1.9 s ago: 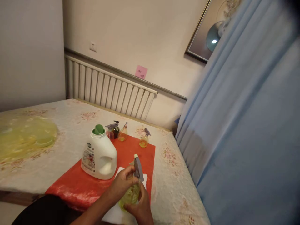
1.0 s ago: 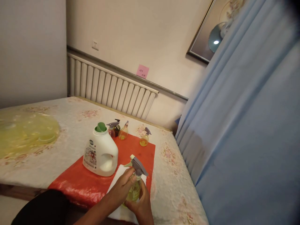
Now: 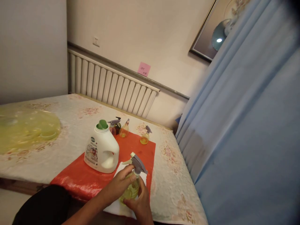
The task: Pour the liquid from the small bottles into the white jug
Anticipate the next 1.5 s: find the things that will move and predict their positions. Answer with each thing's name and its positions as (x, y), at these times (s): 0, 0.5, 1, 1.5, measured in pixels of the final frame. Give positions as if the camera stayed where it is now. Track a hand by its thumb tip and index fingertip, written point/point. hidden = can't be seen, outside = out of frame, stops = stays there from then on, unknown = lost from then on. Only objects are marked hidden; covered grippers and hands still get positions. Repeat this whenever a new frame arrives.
grey spray head with pale yellow trigger: (138, 164) (137, 165) (134, 165) (131, 151)
left hand: (137, 175)/(141, 169) (136, 176)/(140, 170) (136, 177)/(139, 171) (135, 161)/(135, 161)

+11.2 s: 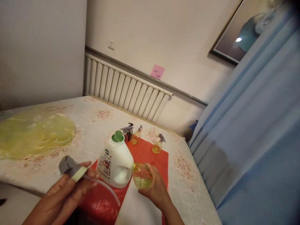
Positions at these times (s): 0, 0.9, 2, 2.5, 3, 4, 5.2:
ribbed yellow spray bottle: (142, 176) (143, 202) (140, 213) (142, 221) (142, 218) outside outside
grey spray head with pale yellow trigger: hidden (94, 164) (133, 180) (140, 180) (144, 175) (149, 178) (148, 181)
right hand: (142, 190)/(145, 165) (143, 223)/(146, 186) outside/(142, 192) outside/(141, 194) outside/(142, 194) outside/(140, 198) outside/(138, 207)

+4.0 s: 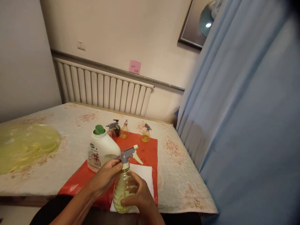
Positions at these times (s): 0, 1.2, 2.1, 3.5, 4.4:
ribbed yellow spray bottle: (124, 191) (123, 195) (124, 195) (125, 200) (125, 199)
right hand: (119, 206)/(124, 174) (120, 210)/(122, 179) (125, 205)/(123, 180) (127, 205)/(124, 182) (128, 204)/(125, 182)

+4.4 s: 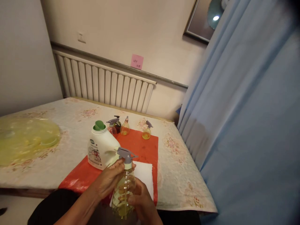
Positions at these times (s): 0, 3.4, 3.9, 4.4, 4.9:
ribbed yellow spray bottle: (125, 196) (114, 134) stops
grey spray head with pale yellow trigger: (126, 156) (112, 126) stops
smooth yellow spray bottle: (146, 133) (147, 134) (147, 136) (138, 160) (126, 198)
grey spray head with pale green trigger: (149, 124) (151, 125) (151, 126) (143, 143) (132, 170)
right hand: (127, 203)/(125, 179) (147, 132)/(150, 131) (145, 136)/(151, 132) (136, 165)/(141, 151) (123, 214)/(127, 177)

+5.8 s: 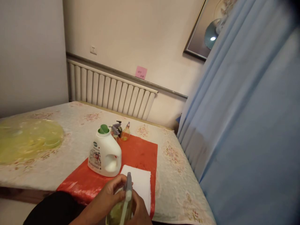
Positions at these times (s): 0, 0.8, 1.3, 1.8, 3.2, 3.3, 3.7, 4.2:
grey spray head with pale green trigger: (128, 186) (129, 181) (127, 181) (129, 182) (105, 161) (101, 159) (89, 153) (65, 170)
left hand: (128, 191)/(130, 186) (129, 196)/(128, 185) (126, 197)/(127, 186) (126, 199)/(127, 189) (109, 170)/(113, 162) (105, 167)/(110, 160) (93, 160)/(97, 154) (72, 176)/(74, 168)

